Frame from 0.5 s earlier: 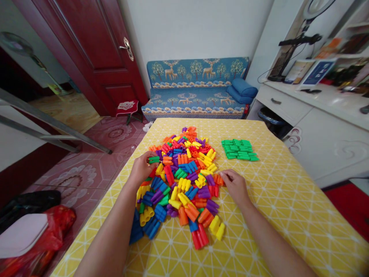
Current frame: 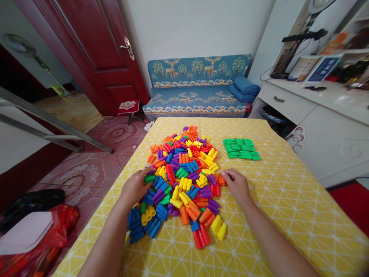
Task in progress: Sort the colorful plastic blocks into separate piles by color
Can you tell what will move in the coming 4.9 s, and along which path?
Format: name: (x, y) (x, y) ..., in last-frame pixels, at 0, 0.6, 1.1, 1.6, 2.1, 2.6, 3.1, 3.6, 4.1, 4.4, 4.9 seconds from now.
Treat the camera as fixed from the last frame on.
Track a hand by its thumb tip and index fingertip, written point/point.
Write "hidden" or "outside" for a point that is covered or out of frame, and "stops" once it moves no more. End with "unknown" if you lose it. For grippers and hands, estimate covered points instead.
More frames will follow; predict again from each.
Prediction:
green plastic block: (150, 179) (163, 168) (201, 183) (195, 172) (206, 181) (237, 167) (234, 160) stops
green plastic block: (182, 173) (182, 173) (182, 173) (182, 173) (182, 173) (182, 173) (182, 173) (184, 173) (183, 167) (202, 179) (238, 166)
left hand: (150, 184)/(155, 169) (174, 165)/(174, 164) (210, 184)/(211, 182) (197, 175)/(198, 164) (205, 188)/(206, 171) (205, 185)/(205, 176) (204, 183)/(206, 179) (183, 176)/(191, 170) (184, 171)/(184, 166) (205, 183)/(201, 180) (204, 187)/(206, 182)
right hand: (223, 172)/(221, 175) (223, 172)/(220, 175) (212, 186)/(208, 171) (205, 192)/(200, 183) (208, 185)/(206, 179) (241, 168)/(247, 161) (234, 161)/(234, 160) (235, 163)/(233, 162) (226, 172)/(222, 170) (205, 188)/(204, 172) (235, 170)/(239, 161)

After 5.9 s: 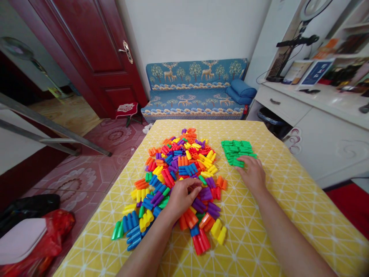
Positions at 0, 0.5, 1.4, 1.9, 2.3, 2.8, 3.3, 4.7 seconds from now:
red plastic block: (168, 178) (168, 178) (162, 171) (198, 197) (213, 186) (213, 190) stops
left hand: (201, 188)/(205, 186) (197, 184)/(200, 183) (170, 172)/(168, 164) (200, 193)/(196, 177) (186, 177)/(187, 175) (202, 165)/(205, 156) (192, 177)/(193, 166) (191, 184)/(186, 170)
right hand: (237, 165)/(237, 160) (220, 174)/(221, 165) (189, 202)/(190, 181) (193, 198)/(192, 189) (216, 179)/(215, 185) (217, 177)/(212, 180) (215, 178)/(212, 180) (214, 179)/(211, 181)

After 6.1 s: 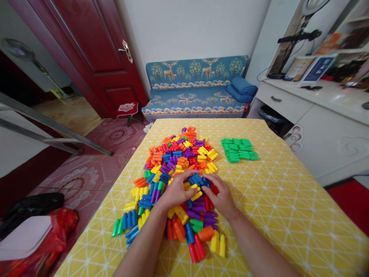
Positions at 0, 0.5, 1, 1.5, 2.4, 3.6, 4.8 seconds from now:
blue plastic block: (197, 180) (202, 185) (199, 189) (209, 189) stops
yellow plastic block: hidden hidden hidden hidden hidden (246, 177) (241, 190)
left hand: (196, 190)/(201, 171) (189, 174)/(187, 165) (190, 173)/(190, 179) (168, 164)/(162, 152) (188, 181)/(191, 170) (187, 177)/(190, 167) (187, 177)/(190, 167)
right hand: (204, 186)/(202, 176) (205, 184)/(203, 175) (203, 186)/(199, 180) (212, 176)/(213, 166) (211, 177)/(210, 165) (238, 175)/(237, 173) (241, 195)/(237, 182)

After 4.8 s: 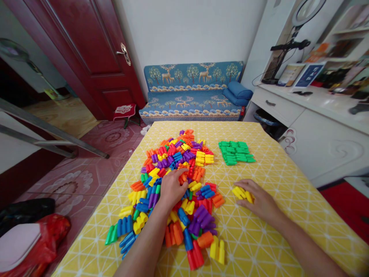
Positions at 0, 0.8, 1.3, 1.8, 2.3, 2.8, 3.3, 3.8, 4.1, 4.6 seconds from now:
yellow plastic block: (239, 192) (253, 148) stops
yellow plastic block: (248, 196) (259, 150) (261, 156) (259, 154) (255, 152) (267, 152) (259, 155) (254, 152) stops
left hand: (184, 181)/(187, 170) (184, 181)/(187, 170) (184, 181)/(188, 170) (184, 181)/(187, 170) (184, 181)/(187, 170) (184, 181)/(187, 170) (184, 181)/(187, 170) (184, 180)/(187, 171) (184, 180)/(187, 170) (164, 167)/(162, 162)
right hand: (238, 198)/(234, 184) (253, 148)/(254, 147) (258, 156)/(261, 153) (256, 153)/(258, 153) (256, 153)/(256, 154) (268, 156)/(265, 151) (259, 156)/(263, 153) (259, 154)/(257, 154) (249, 156)/(245, 156) (209, 175)/(207, 175)

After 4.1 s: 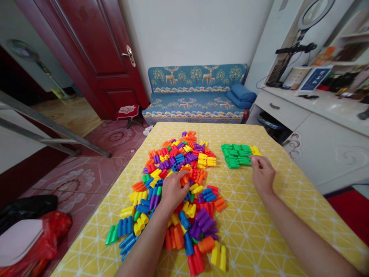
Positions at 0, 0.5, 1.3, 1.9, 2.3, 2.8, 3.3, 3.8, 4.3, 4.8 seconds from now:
yellow plastic block: hidden (159, 171) (199, 185) (240, 168) (268, 167) (262, 162) stops
left hand: (186, 182)/(189, 172) (166, 168)/(165, 163) (202, 191)/(199, 193) (199, 179)/(195, 191) (198, 180)/(196, 190) (197, 182)/(197, 187) (197, 182)/(197, 187) (196, 181)/(197, 186) (173, 178)/(179, 171) (171, 171)/(170, 167)
right hand: (253, 160)/(249, 160) (212, 178)/(209, 178) (199, 196)/(201, 179) (237, 170)/(245, 164) (268, 169)/(271, 167) (263, 162)/(266, 164) (262, 161)/(266, 164) (264, 160)/(271, 160) (217, 175)/(214, 176) (215, 176)/(215, 169)

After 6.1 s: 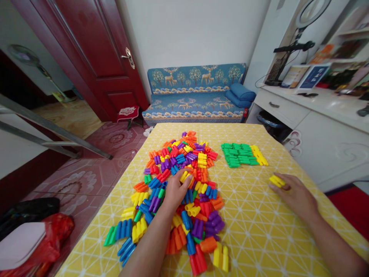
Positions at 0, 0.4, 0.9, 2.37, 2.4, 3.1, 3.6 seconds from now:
yellow plastic block: (277, 181) (277, 159) (264, 151) stops
yellow plastic block: (186, 177) (187, 178) (187, 178) (239, 161) (249, 159) (268, 157) (267, 156)
right hand: (274, 183)/(275, 175) (274, 161)/(279, 160) (265, 154)/(265, 152) (243, 163)/(246, 160) (253, 160)/(256, 158) (270, 159)/(271, 159) (245, 165)/(245, 160)

